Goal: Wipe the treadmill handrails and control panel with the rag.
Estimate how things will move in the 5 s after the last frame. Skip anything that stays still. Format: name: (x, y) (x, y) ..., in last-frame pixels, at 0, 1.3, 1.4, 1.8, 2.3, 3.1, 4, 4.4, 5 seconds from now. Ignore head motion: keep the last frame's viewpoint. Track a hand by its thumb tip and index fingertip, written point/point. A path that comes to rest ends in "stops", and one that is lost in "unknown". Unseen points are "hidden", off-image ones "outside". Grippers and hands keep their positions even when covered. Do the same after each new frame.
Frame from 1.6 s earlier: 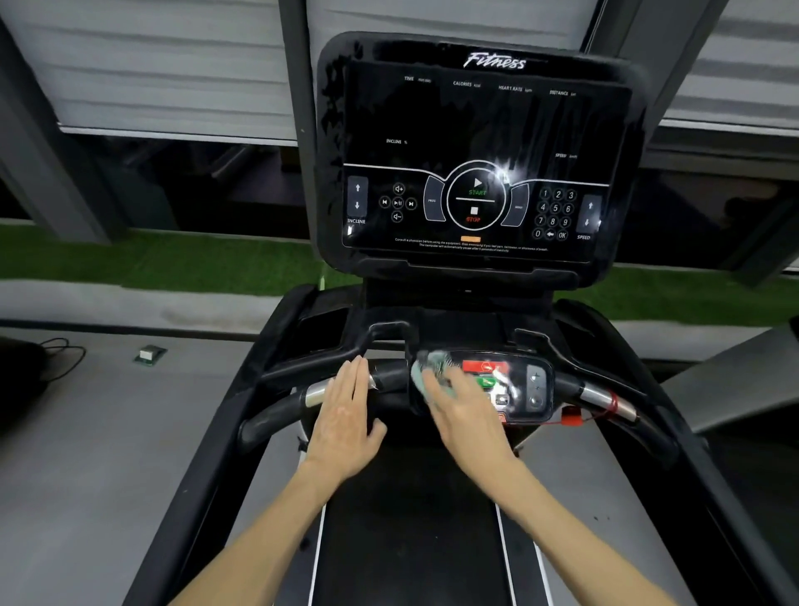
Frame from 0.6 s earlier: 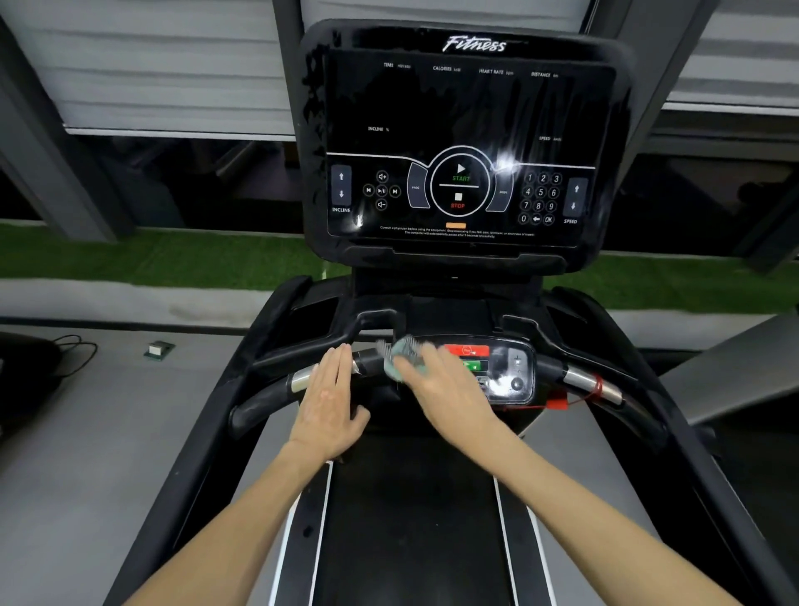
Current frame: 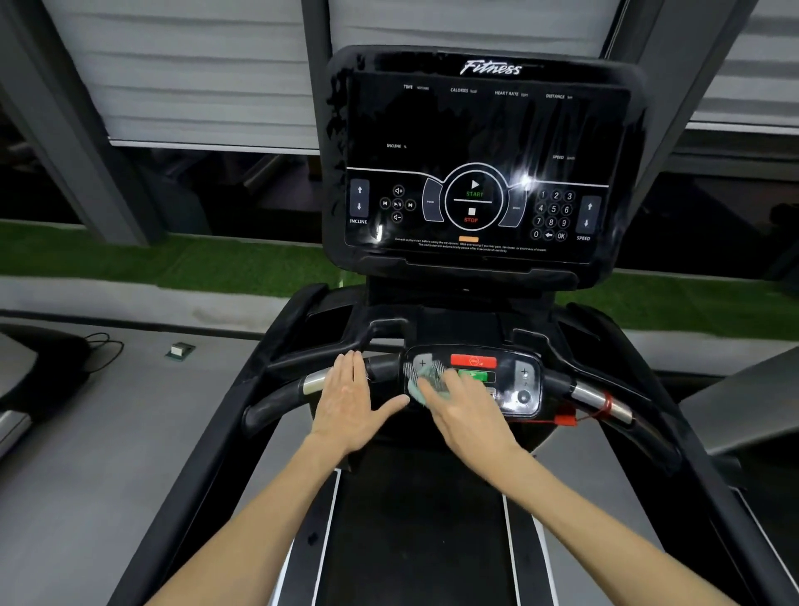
green cleaning rag: (427, 380) (498, 352) (501, 355) (512, 375) (506, 409) (413, 398) (366, 352) (365, 365) (364, 365)
left hand: (405, 395)/(353, 348) (405, 395)/(356, 354) (405, 395)/(356, 355) (407, 395)/(356, 352) (409, 393)/(357, 365) (386, 390)/(356, 350) (235, 418)/(236, 402) stops
right hand: (440, 410)/(426, 378) (505, 383)/(494, 352) (511, 386)/(500, 354) (521, 406)/(511, 375) (515, 441)/(505, 406) (412, 429)/(413, 392) (371, 371)/(374, 348) (370, 384)/(363, 345) (392, 393)/(374, 352)

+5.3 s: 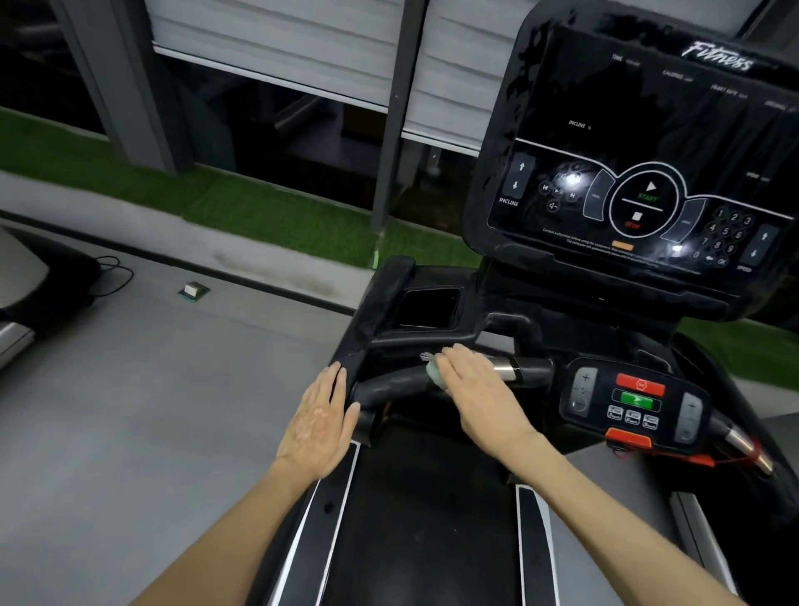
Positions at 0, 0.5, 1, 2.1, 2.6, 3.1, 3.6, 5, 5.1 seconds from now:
green cleaning rag: (434, 371) (420, 371) (416, 371) (379, 377) (378, 374) (368, 380) (423, 371) (440, 368) (410, 366)
left hand: (354, 399)/(338, 367) (356, 400)/(339, 373) (356, 400)/(340, 370) (358, 424)/(340, 362) (358, 424)/(338, 360) (359, 427)/(338, 361) (358, 425)/(337, 360) (360, 403)/(337, 366) (359, 404)/(338, 367)
right hand: (473, 403)/(448, 359) (448, 400)/(428, 363) (436, 393)/(424, 363) (396, 418)/(383, 369) (384, 427)/(372, 376) (397, 435)/(374, 394) (462, 402)/(427, 375) (466, 401)/(445, 375) (433, 410)/(413, 376)

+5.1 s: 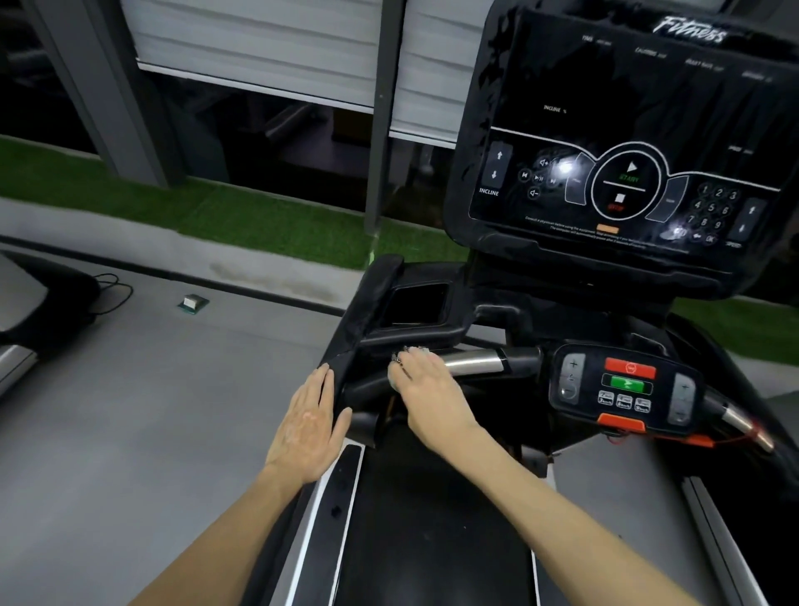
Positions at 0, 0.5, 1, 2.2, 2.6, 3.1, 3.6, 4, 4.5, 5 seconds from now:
green cleaning rag: (398, 364) (465, 355) (356, 375) (369, 375) (495, 353) (526, 290) (698, 222) (778, 203) (754, 189) (660, 251)
left hand: (348, 405)/(327, 369) (350, 404)/(327, 370) (343, 417)/(326, 366) (355, 412)/(326, 367) (353, 412)/(328, 366) (434, 347)/(417, 317) (672, 185)/(703, 191) (797, 112)/outside (671, 124)/(773, 122) (609, 161)/(683, 154)
right hand: (423, 406)/(401, 374) (491, 391)/(471, 349) (369, 447)/(345, 398) (378, 401)/(378, 390) (504, 369)/(494, 350) (540, 279)/(523, 270) (737, 208)/(686, 193) outside/(762, 159) outside (697, 164)/(708, 103)

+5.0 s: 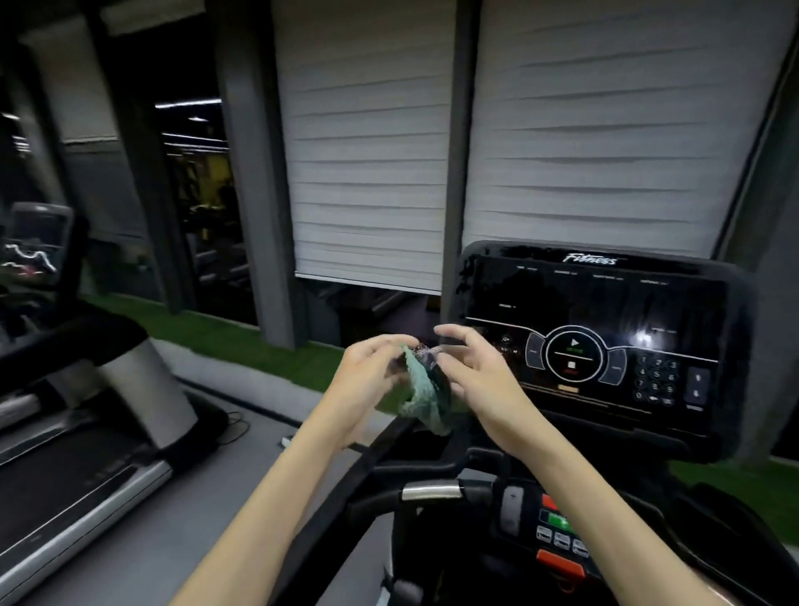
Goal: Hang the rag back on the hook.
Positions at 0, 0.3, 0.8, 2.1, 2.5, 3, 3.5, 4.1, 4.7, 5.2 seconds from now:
green cleaning rag: (426, 391) (367, 421) outside hidden hidden hidden hidden hidden hidden hidden
left hand: (401, 353)/(422, 351) (361, 380)/(368, 364) outside unknown
right hand: (434, 355)/(428, 333) (370, 388)/(358, 377) outside unknown

